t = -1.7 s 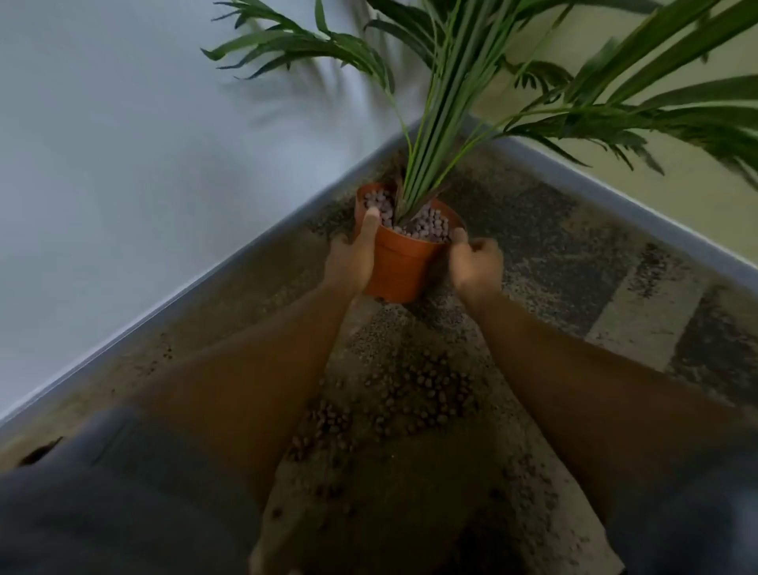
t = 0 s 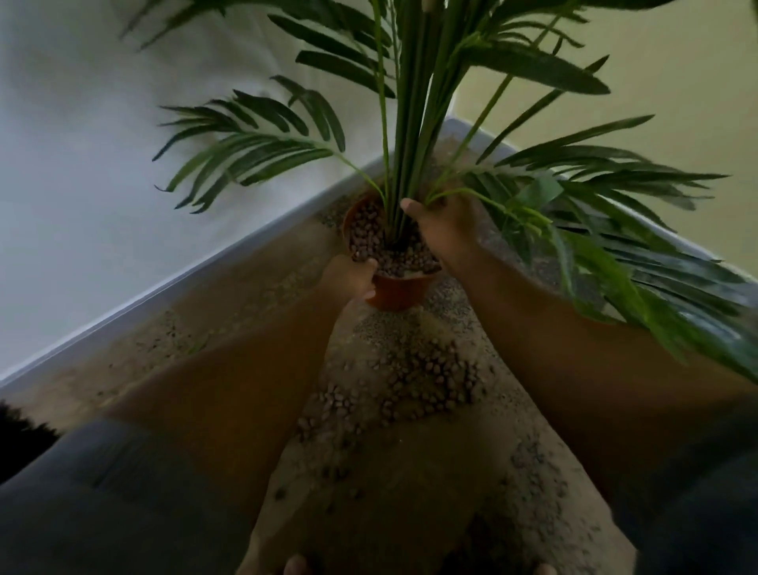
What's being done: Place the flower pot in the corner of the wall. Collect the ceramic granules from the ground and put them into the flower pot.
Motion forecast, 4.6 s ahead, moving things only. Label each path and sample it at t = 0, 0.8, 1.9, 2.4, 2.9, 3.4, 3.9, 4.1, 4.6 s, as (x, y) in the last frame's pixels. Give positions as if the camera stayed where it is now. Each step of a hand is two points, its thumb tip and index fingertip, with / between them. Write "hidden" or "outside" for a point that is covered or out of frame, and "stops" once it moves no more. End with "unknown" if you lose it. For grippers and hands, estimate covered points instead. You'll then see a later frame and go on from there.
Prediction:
handful of brown ceramic granules: hidden hidden (400, 377) (393, 364) (372, 297) (397, 251) hidden hidden hidden
left hand: (377, 258)/(374, 264) (418, 387)/(405, 321) (400, 377)/(404, 374) (381, 352)/(390, 343) (346, 274)/(358, 273) (371, 239)/(391, 230) (343, 305)/(349, 297) (399, 341)/(373, 335) (425, 413)/(413, 372)
right hand: (401, 197)/(417, 207) (422, 334)/(443, 325) (403, 366)/(410, 361) (403, 335)/(401, 350) (392, 277)/(374, 275) (436, 237)/(417, 224) (453, 315)/(448, 324) (427, 338)/(439, 331) (455, 356)/(465, 347)

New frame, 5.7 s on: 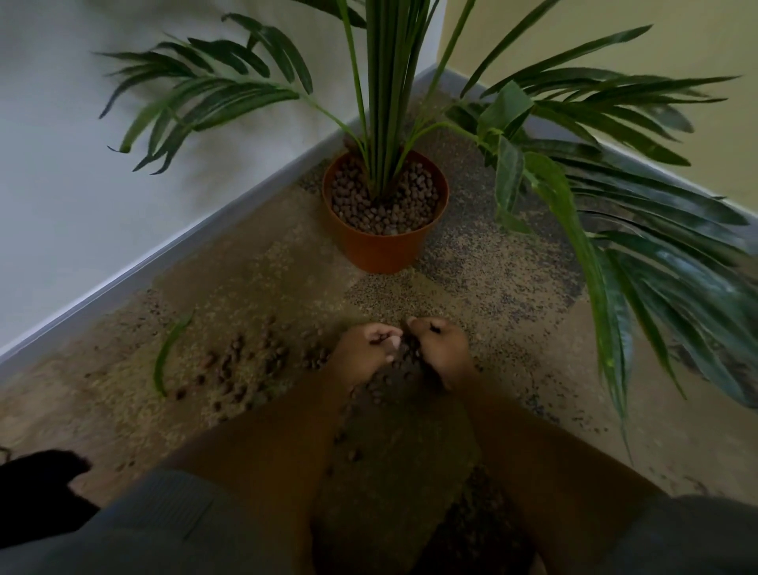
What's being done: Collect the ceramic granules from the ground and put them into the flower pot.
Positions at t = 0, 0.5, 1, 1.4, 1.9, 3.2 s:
handful of brown ceramic granules: (404, 346) (377, 316) (387, 209) hidden hidden hidden
left hand: (398, 339)/(401, 335) (339, 305)/(366, 293) (345, 192)/(369, 172) (350, 185)/(372, 169) (337, 289)/(335, 284) (380, 371)/(363, 369)
right hand: (411, 319)/(410, 337) (390, 298)/(374, 290) (427, 188)/(393, 167) (435, 186)/(404, 169) (425, 298)/(423, 299) (396, 368)/(404, 375)

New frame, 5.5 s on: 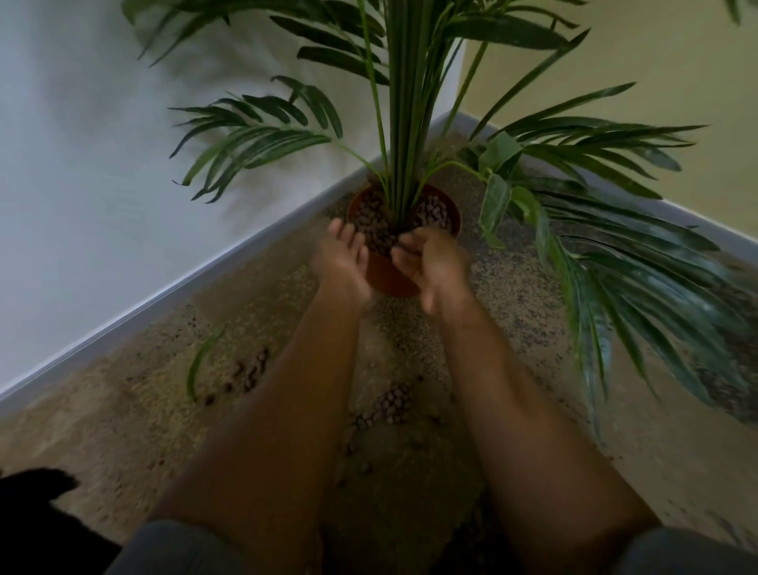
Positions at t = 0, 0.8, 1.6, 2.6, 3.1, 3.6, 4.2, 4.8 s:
handful of brown ceramic granules: (394, 402) (389, 401) (382, 379) (397, 236) hidden hidden hidden hidden
left hand: (333, 241)/(342, 223) (382, 447)/(381, 385) (372, 354)/(383, 366) (358, 218)/(385, 205) unknown
right hand: (422, 233)/(408, 229) (398, 423)/(386, 386) (382, 360)/(380, 364) (437, 224)/(411, 222) unknown

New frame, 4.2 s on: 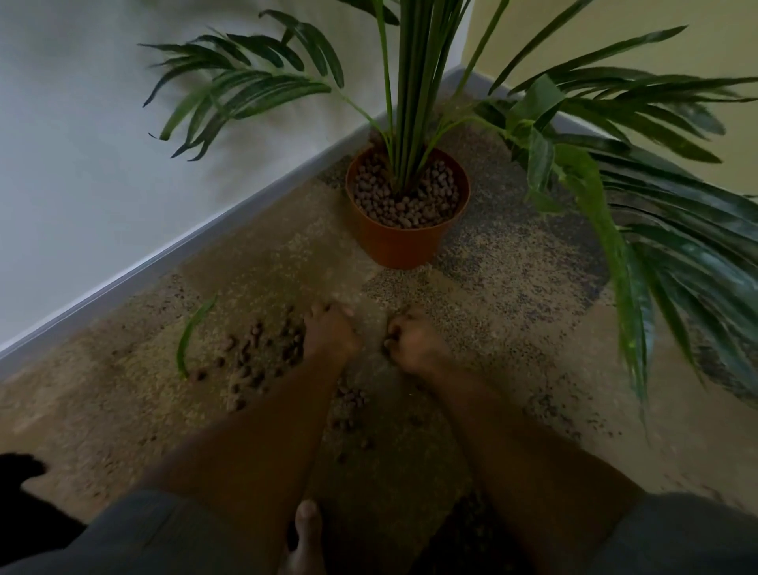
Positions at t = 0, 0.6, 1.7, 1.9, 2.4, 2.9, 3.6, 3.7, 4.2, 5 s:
handful of brown ceramic granules: hidden hidden (408, 377) (405, 363) (400, 349) (409, 249) hidden hidden hidden hidden
left hand: (351, 335)/(348, 317) (390, 363)/(387, 346) (398, 387)/(399, 385) (396, 366)/(397, 361) (389, 333)/(400, 333) (380, 231)/(388, 227) (334, 208)/(354, 196) (322, 237)/(337, 221) (327, 393)/(315, 352) (317, 365)/(330, 370)
right hand: (389, 341)/(391, 337) (427, 374)/(430, 358) (412, 383)/(409, 378) (415, 358)/(409, 356) (403, 342)/(409, 339) (437, 225)/(413, 223) (418, 210)/(400, 200) (380, 241)/(368, 239) (362, 410)/(364, 353) (323, 393)/(320, 375)

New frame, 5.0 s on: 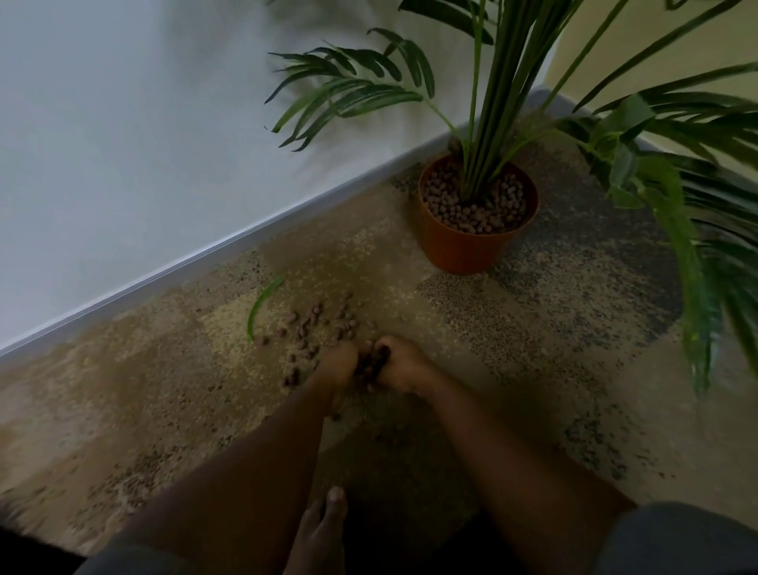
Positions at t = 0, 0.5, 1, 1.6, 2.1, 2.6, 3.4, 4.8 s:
handful of brown ceramic granules: (371, 364) (381, 348) (406, 312) (417, 309) (440, 260) (468, 198) hidden hidden
left hand: (368, 349)/(379, 356) (356, 324)/(360, 322) (377, 296)/(379, 281) (395, 282)/(398, 269) (418, 235)/(405, 223) (444, 163)/(469, 171) (346, 260)/(356, 245) (308, 398)/(292, 397)
right hand: (370, 376)/(369, 359) (391, 326)/(382, 333) (420, 301)/(411, 292) (435, 295)/(416, 283) (458, 249)/(444, 233) (519, 198)/(499, 177) (395, 275)/(383, 272) (358, 434)/(354, 422)

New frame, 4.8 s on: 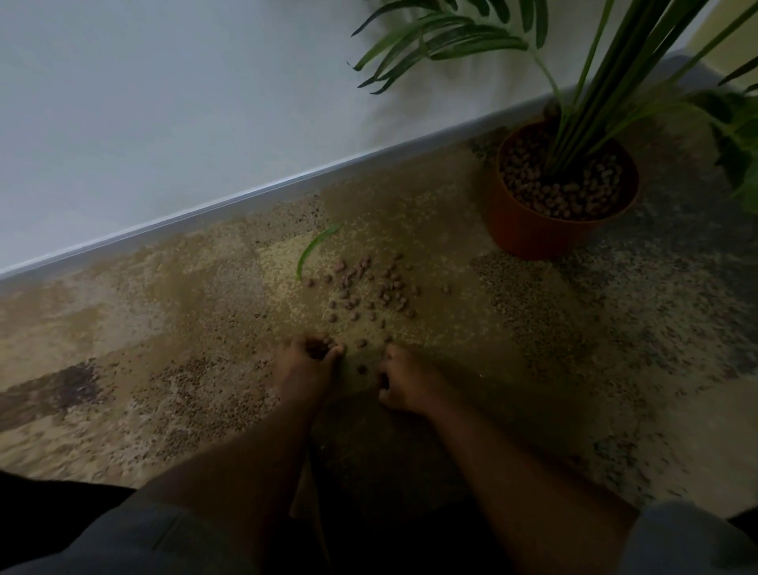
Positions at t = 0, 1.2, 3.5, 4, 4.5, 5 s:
handful of brown ceramic granules: (320, 350) (345, 360) hidden hidden hidden hidden
handful of brown ceramic granules: hidden hidden hidden hidden (414, 382) (404, 350)
left hand: (341, 346)/(327, 342) (355, 371)/(343, 354) unknown
right hand: (380, 391)/(379, 379) (349, 352)/(347, 343) unknown

